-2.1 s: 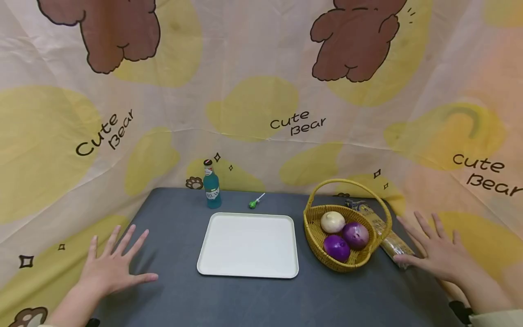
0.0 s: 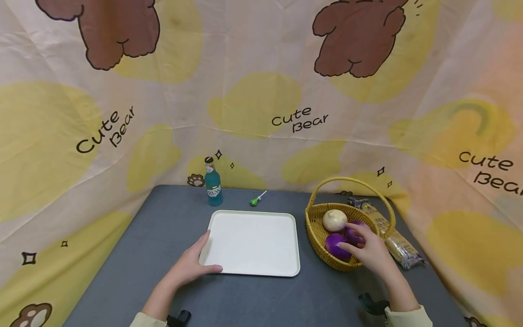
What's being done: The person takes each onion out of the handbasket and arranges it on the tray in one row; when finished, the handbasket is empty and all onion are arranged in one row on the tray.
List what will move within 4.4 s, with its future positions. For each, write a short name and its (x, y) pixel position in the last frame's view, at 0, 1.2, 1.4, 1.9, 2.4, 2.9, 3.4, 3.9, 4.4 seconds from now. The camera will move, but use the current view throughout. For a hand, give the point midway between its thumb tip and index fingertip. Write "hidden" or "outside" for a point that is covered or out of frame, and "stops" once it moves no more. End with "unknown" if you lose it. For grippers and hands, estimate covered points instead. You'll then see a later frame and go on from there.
bright purple onion: (337, 246) (339, 243) (340, 239) (336, 230) (321, 226) (310, 227) (298, 223) (290, 221) (283, 219)
right hand: (339, 234) (332, 242) (335, 239) (329, 231) (315, 227) (303, 226) (291, 223) (282, 221) (275, 219)

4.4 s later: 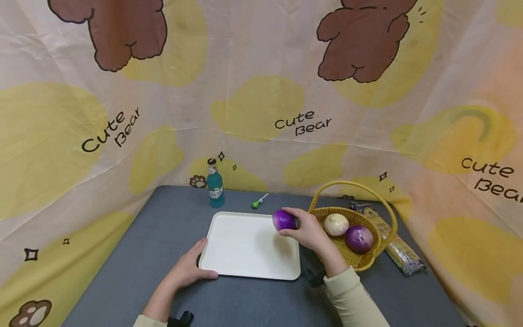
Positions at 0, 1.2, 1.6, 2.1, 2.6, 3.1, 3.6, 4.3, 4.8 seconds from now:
bright purple onion: (284, 221) (261, 221) (255, 221) (247, 221) (237, 220) (228, 224) (222, 230) stops
right hand: (277, 221) (254, 221) (247, 221) (239, 221) (230, 220) (220, 224) (215, 229) (211, 233) (215, 224)

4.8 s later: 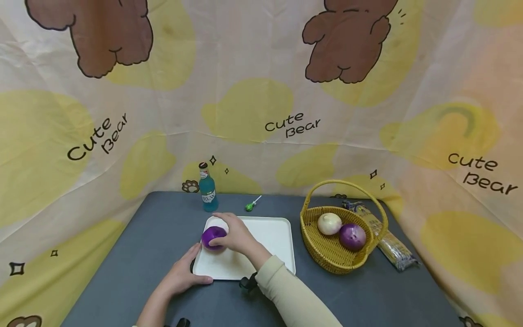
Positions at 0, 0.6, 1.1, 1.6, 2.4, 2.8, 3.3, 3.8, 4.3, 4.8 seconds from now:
right hand: (208, 228) (215, 223) (225, 220) (234, 217) (251, 215) (263, 214) (283, 214) (303, 213) (319, 208) (321, 218)

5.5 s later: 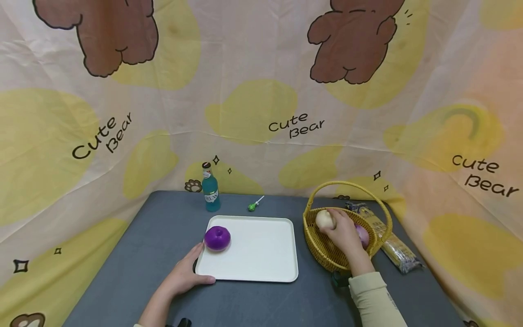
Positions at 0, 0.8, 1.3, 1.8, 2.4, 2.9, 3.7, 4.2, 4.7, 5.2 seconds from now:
white onion: (325, 221) (320, 220) (309, 222) (296, 224) (283, 225) (272, 226) (257, 231) (250, 236) stops
right hand: (321, 218) (316, 218) (304, 222) (290, 224) (276, 225) (265, 226) (250, 230) (244, 234) stops

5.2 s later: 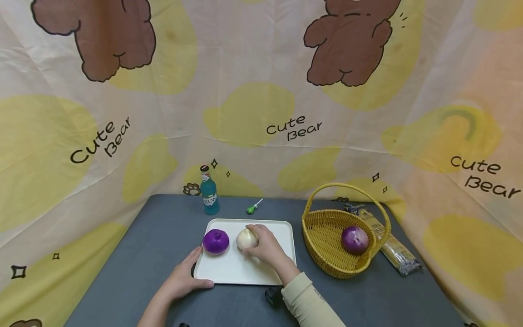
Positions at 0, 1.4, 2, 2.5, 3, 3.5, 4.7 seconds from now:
right hand: (241, 240) (248, 234) (260, 228) (275, 225) (293, 224) (312, 222) (340, 232)

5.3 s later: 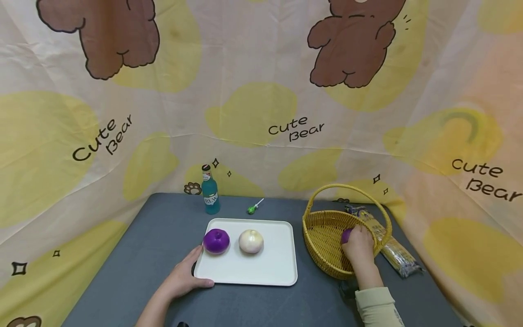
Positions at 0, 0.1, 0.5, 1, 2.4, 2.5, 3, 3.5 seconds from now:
reddish-purple onion with pale streaks: (349, 237) (348, 236) (342, 234) (333, 231) (295, 231) (292, 232) (281, 239) hidden
right hand: (348, 237) (347, 237) (339, 233) (328, 228) (288, 230) (285, 231) (274, 237) unknown

